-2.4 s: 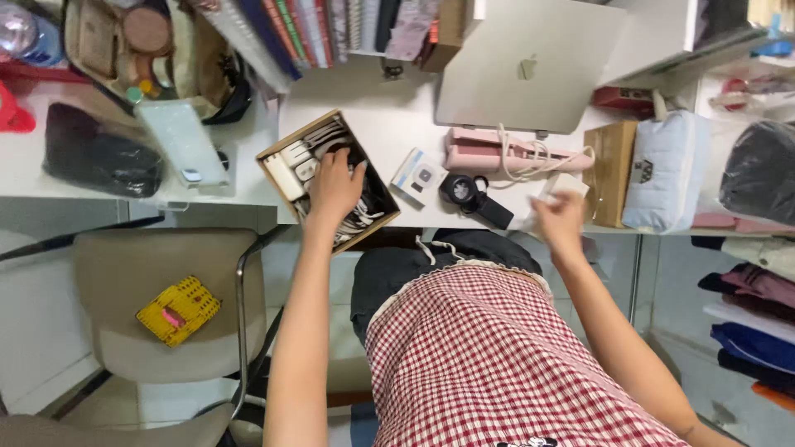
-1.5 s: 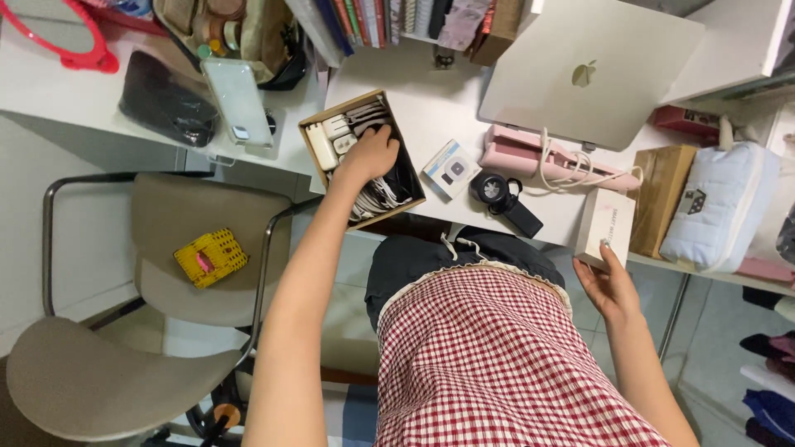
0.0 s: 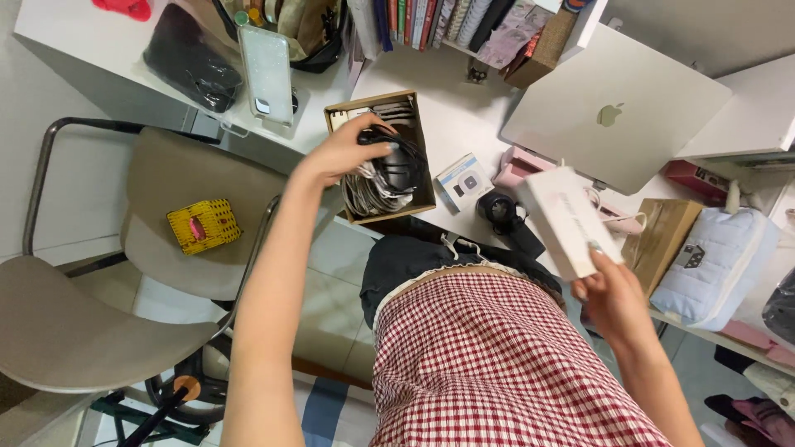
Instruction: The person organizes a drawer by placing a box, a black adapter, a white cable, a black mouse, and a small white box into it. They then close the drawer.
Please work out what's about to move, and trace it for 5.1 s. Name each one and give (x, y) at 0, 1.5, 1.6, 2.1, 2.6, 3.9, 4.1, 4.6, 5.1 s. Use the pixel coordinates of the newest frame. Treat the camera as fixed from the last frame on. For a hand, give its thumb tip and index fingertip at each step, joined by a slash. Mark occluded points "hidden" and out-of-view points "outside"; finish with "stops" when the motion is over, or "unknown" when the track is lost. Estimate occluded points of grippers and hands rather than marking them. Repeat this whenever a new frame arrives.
white smart watch box: (569, 223) (560, 232) (558, 230) (549, 219) (553, 218) (524, 202) (446, 189) (400, 161) (391, 153)
black wired mouse: (396, 164) (471, 106) (467, 105) stops
left hand: (390, 151)/(392, 132) (480, 95)/(473, 64) (475, 98)/(476, 62) (393, 151)/(398, 149) (391, 154)/(393, 157) (408, 242)/(410, 184) (376, 211)/(397, 188) (379, 213)/(391, 195) (380, 216)/(386, 200)
right hand: (587, 252)/(572, 244) (567, 262)/(585, 249) (564, 263)/(580, 246) (563, 247)/(578, 231) (568, 245)/(579, 228) (557, 223)/(556, 208) (477, 196)/(477, 189) (416, 171)/(420, 152) (407, 169)/(398, 157)

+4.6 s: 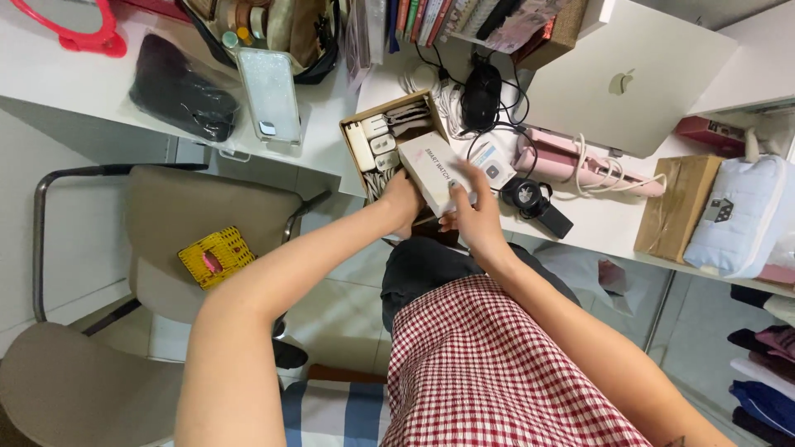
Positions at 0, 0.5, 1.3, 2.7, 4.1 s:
white smart watch box: (437, 173) (428, 167) (433, 162) (439, 166) (432, 154)
left hand: (406, 223)/(414, 201) (408, 226)/(409, 207) (419, 233)/(426, 199) (414, 189)/(414, 136) (430, 215)/(415, 178)
right hand: (457, 181)/(455, 160) (447, 181)/(435, 169) (454, 181)/(444, 173) (448, 171)/(468, 192) (445, 198)/(457, 178)

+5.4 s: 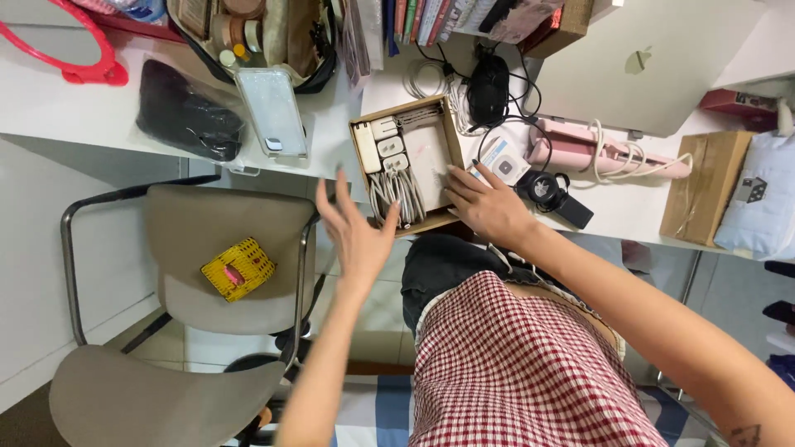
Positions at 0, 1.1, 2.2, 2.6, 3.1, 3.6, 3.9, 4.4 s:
left hand: (398, 206)/(345, 170) (432, 234)/(420, 191) (471, 226)/(458, 214) (462, 230)/(458, 207) (461, 232)/(432, 195) (398, 194)/(387, 171) (412, 206)/(397, 196) (402, 209)/(400, 187)
right hand: (452, 205)/(448, 190) (445, 145)/(429, 137) (421, 160)/(434, 149) (417, 153)/(415, 141) (442, 141)/(438, 142) (427, 181)/(410, 169) (416, 183)/(405, 178) (421, 196)/(416, 193)

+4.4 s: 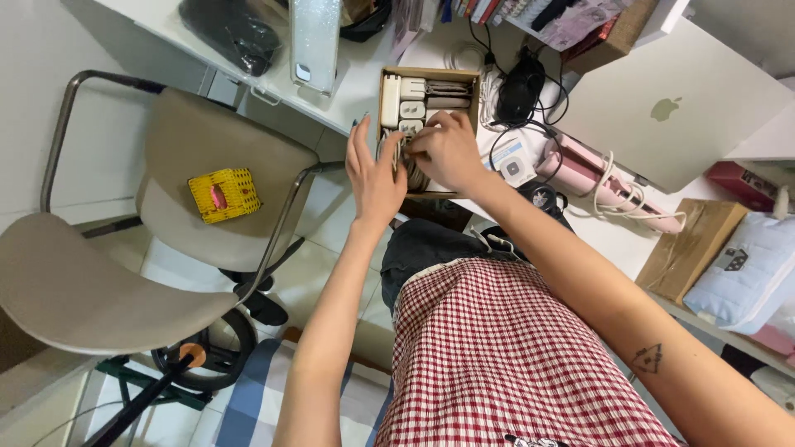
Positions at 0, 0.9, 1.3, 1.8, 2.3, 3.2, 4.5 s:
short black cable: (524, 128) (524, 128) (564, 124) outside outside (701, 243) (518, 215)
left hand: (395, 161)/(400, 137) (428, 157)/(441, 139) (492, 184)/(506, 158) (544, 127)/(562, 127) (572, 200)/(594, 188) (513, 205)/(541, 199) (457, 182)/(471, 161)
right hand: (416, 159)/(413, 154) (513, 169)/(524, 149) (550, 151)/(555, 146) (629, 143)/(613, 149) (631, 165)/(628, 168) (559, 229)/(559, 216) (484, 224)/(489, 202)

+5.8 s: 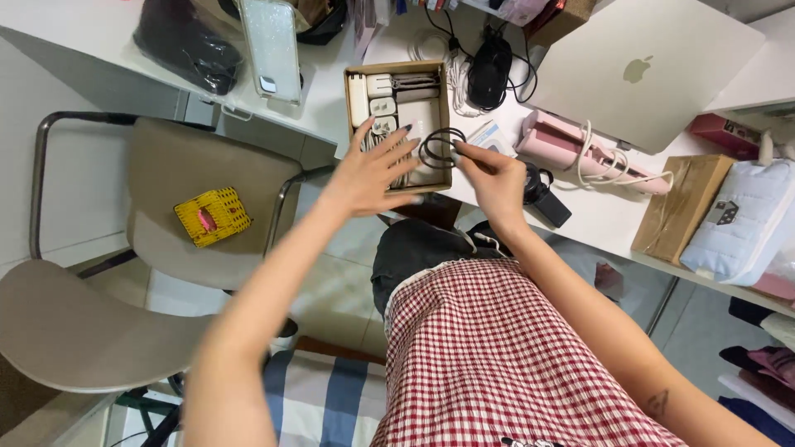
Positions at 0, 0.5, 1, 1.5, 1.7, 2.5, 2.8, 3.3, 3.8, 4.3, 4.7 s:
short black cable: (441, 148) (421, 148) (404, 150) (403, 144) (402, 145) (398, 154) hidden hidden hidden hidden hidden
coiled white charging cable: (430, 48) (430, 48) (430, 48) (430, 48) (430, 48) (430, 48) (430, 48) (430, 48) (430, 48) (458, 39) (490, 61)
left hand: (421, 199)/(418, 161) (362, 162)/(400, 168) (357, 169)/(401, 155) (350, 184)/(394, 133) (366, 210)/(395, 131) (377, 204)/(400, 135) (369, 202)/(401, 133) (410, 202)/(414, 148) (451, 210)/(445, 167) (450, 225)/(424, 191) (432, 155)/(414, 134)
right hand: (454, 159)/(460, 141) (432, 159)/(424, 148) (411, 170)/(404, 169) (408, 163)/(398, 157) (406, 163)/(407, 147) (396, 159)/(394, 149) (401, 159)/(397, 146) (423, 145)/(417, 134) (450, 82)/(442, 62) (460, 40)/(461, 42) (509, 49)/(496, 59)

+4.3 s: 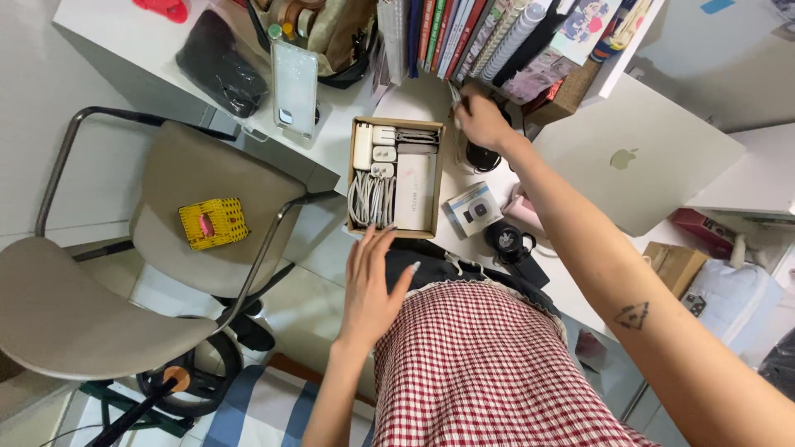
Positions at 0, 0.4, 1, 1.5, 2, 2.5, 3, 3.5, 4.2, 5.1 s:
coiled white charging cable: (457, 99) (476, 126) (484, 196) (449, 232) (434, 221) (430, 225) (398, 212) (390, 184) (372, 193) (374, 196)
left hand: (416, 268)/(396, 233) (408, 202)/(395, 181) (470, 167)/(489, 192) (432, 199)/(446, 210) (408, 199)/(426, 214) (410, 217)/(435, 234) (374, 208)/(394, 221) (340, 232)/(377, 196) (360, 240)/(372, 186) (381, 212)/(372, 186)
right hand: (456, 102)/(458, 102) (490, 119)/(479, 126) (499, 198)/(490, 187) (494, 220)/(500, 198) (465, 237)/(463, 235) (454, 225)/(447, 223) (411, 216)/(423, 204) (399, 187)/(408, 181) (376, 195)/(380, 188) (386, 205)/(386, 197)

